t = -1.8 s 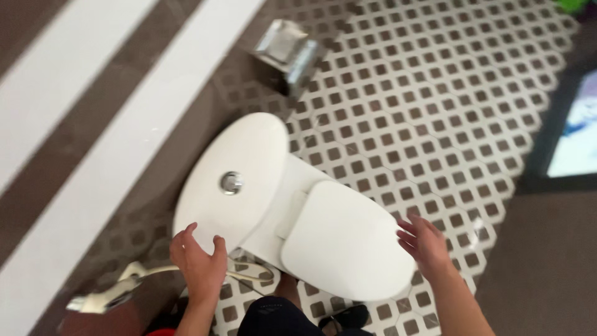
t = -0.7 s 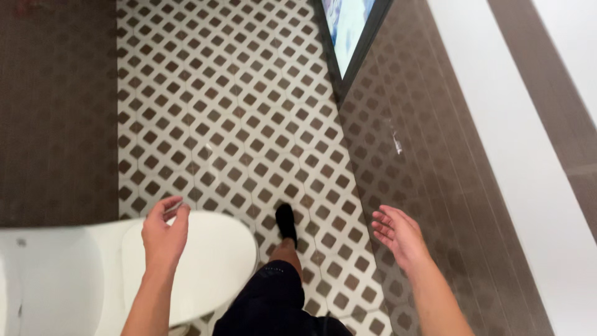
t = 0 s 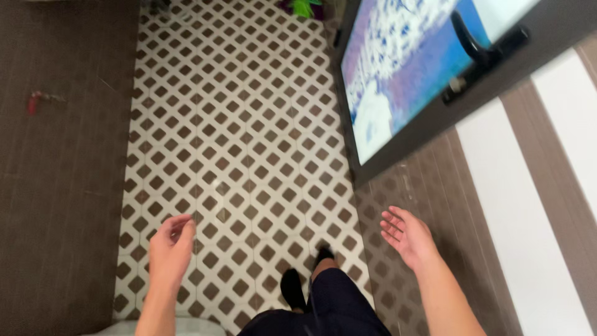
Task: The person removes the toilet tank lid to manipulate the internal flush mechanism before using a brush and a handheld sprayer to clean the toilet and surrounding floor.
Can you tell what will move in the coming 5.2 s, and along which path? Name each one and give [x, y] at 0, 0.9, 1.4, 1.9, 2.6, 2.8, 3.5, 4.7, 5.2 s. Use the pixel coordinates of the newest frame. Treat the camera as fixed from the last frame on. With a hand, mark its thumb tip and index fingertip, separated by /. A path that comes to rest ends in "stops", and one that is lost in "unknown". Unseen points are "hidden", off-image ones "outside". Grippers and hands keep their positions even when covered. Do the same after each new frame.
green and purple broom with metal handle: [304, 7] [304, 7] [304, 7] [304, 7] [293, 20] [282, 12] outside [147, 78] [120, 135]
left hand: [191, 221]/[191, 216] [190, 19]/[190, 24] outside outside outside outside outside [237, 66]/[238, 78] [213, 110]/[216, 124]
right hand: [397, 210]/[391, 209] [339, 19]/[338, 24] outside outside outside outside outside [115, 24]/[124, 20] [65, 84]/[86, 83]

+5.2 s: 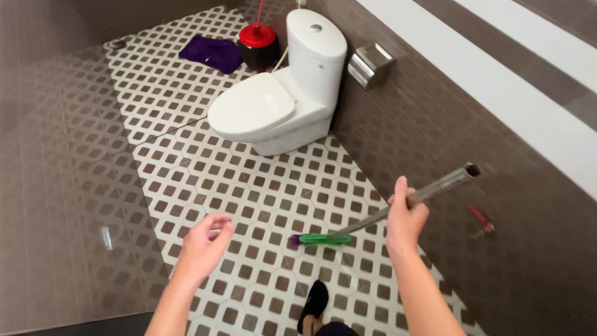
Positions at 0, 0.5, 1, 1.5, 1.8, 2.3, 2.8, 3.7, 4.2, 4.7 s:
green and purple broom with metal handle: [378, 217] [322, 133] [286, 124] [300, 132] [340, 129] [320, 127] [337, 142] [360, 129] [373, 156] [378, 161]
left hand: [231, 227]/[229, 218] [294, 128]/[289, 115] [277, 111]/[279, 104] [302, 127]/[301, 123] [338, 127]/[339, 127] [312, 112]/[314, 112] [333, 137]/[334, 136] [364, 114]/[364, 109] [389, 148]/[389, 151] [382, 142]/[374, 140]
right hand: [401, 181]/[394, 201] [332, 85]/[333, 100] [280, 57]/[283, 61] [303, 52]/[298, 65] [345, 47]/[334, 61] [342, 42]/[331, 53] [340, 61]/[334, 68] [384, 55]/[376, 64] [384, 73]/[382, 79] [373, 67]/[372, 73]

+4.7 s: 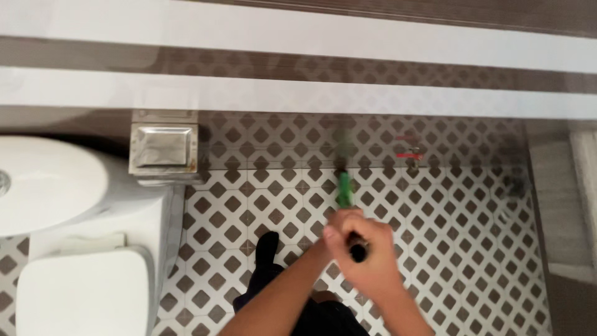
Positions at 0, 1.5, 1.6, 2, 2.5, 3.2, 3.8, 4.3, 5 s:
green and purple broom with metal handle: [347, 203] [492, 243] [509, 249] [545, 286] outside outside outside outside outside
left hand: [358, 210]/[350, 219] [413, 256]/[417, 242] [410, 250]/[411, 238] [422, 247]/[420, 243] [458, 278]/[457, 276] outside outside outside outside/[540, 335]
right hand: [329, 230]/[346, 246] [458, 268]/[460, 276] [473, 276]/[479, 280] [522, 311]/[523, 310] outside outside outside outside outside

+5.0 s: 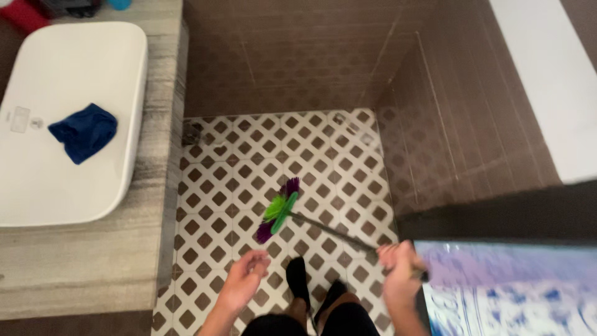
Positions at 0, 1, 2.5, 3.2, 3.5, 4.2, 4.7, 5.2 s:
green and purple broom with metal handle: [336, 233] [336, 143] [304, 134] [320, 134] [308, 133] [321, 118] [322, 131] [307, 106]
left hand: [263, 266]/[267, 256] [340, 165]/[333, 148] [330, 97]/[320, 106] [330, 109]/[329, 123] [315, 110]/[319, 122] [322, 90]/[332, 108] [325, 96]/[332, 109] [302, 77]/[315, 96]
right hand: [408, 244]/[395, 264] [316, 128]/[325, 146] [304, 140]/[300, 143] [304, 154]/[304, 160] [286, 152]/[290, 155] [306, 140]/[306, 146] [300, 156]/[302, 164] [288, 130]/[287, 135]

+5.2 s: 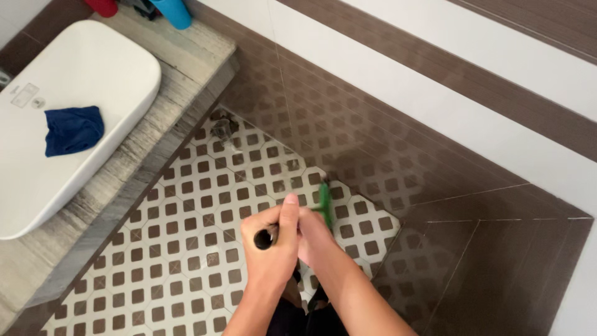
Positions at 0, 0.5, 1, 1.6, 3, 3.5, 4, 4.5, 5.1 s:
green and purple broom with metal handle: [308, 213] [345, 227] [301, 196] [273, 184] [265, 178] [290, 199] [403, 181] [447, 184] [447, 184]
left hand: [294, 201]/[298, 229] [315, 214]/[304, 238] [297, 205]/[297, 212] [326, 257]/[324, 247] [290, 226]/[286, 218] [334, 228]/[336, 212] [346, 194]/[348, 170] [300, 224]/[301, 210] [158, 305]/[166, 289]
right hand: [288, 209]/[283, 214] [316, 210]/[303, 217] [278, 207]/[283, 211] [288, 195]/[288, 203] [292, 195]/[281, 191] [301, 227]/[303, 205] [427, 162]/[421, 175] [476, 181]/[494, 183] [334, 226]/[331, 221]

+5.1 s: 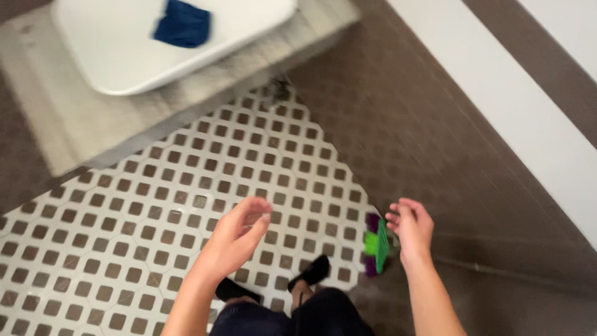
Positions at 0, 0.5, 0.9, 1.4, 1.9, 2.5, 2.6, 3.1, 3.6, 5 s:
left hand: [265, 222]/[268, 211] [174, 278]/[177, 268] outside/[126, 335] outside outside outside outside outside outside outside
right hand: [402, 207]/[399, 201] [350, 208]/[347, 205] [275, 207]/[274, 205] [183, 248]/[187, 246] outside outside outside outside outside outside

